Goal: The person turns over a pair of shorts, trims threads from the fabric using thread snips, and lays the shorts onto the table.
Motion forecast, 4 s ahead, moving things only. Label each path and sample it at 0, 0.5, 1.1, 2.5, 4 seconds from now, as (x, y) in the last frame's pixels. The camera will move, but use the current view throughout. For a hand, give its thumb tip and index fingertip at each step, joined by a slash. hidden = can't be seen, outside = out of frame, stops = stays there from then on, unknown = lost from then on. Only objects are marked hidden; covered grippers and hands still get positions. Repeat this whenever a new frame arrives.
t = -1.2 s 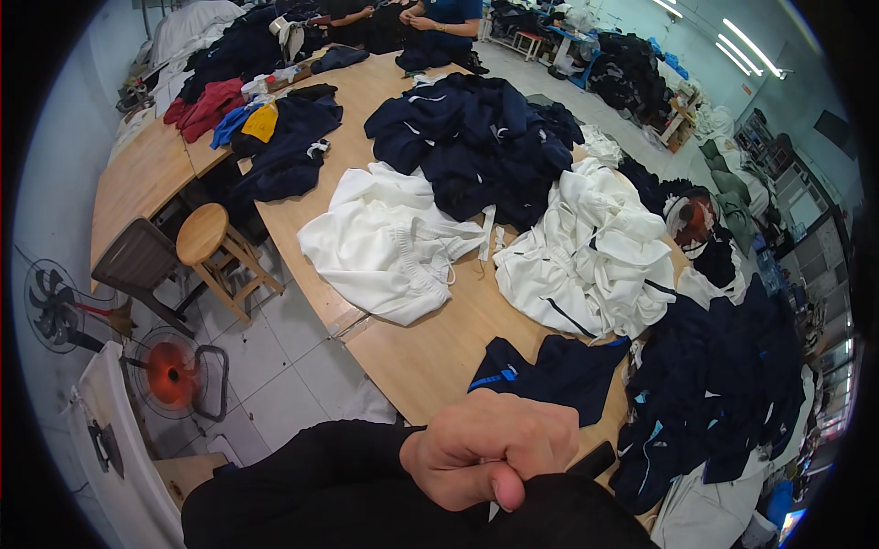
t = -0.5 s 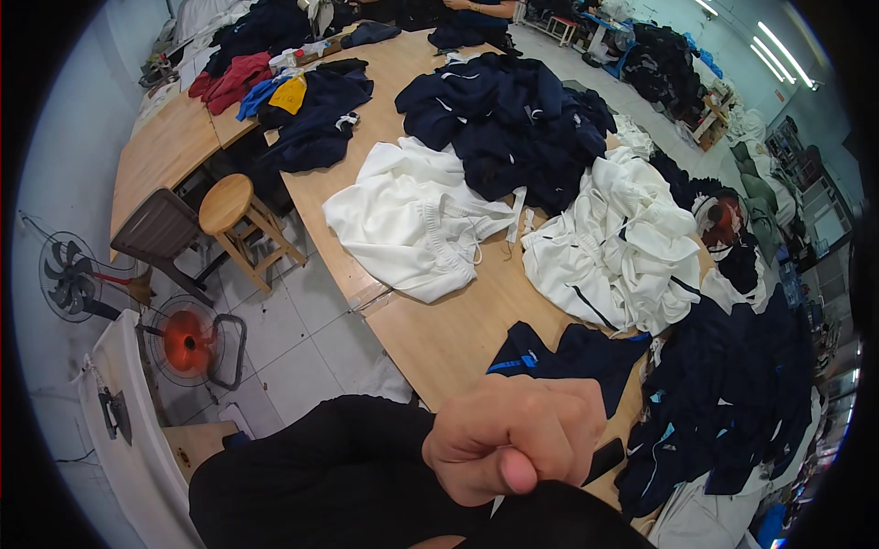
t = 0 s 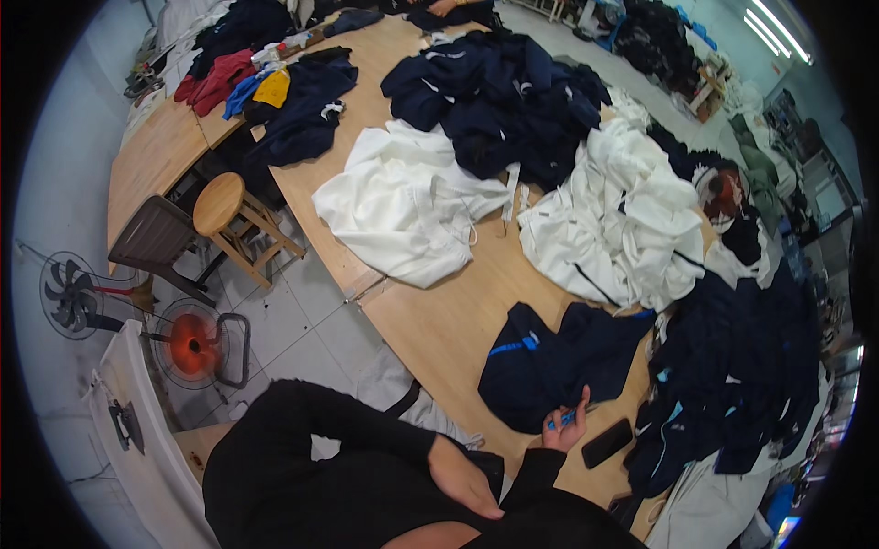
left hand: (478, 521)/(481, 524) (314, 458)/(323, 444) (337, 460)/(348, 441) stops

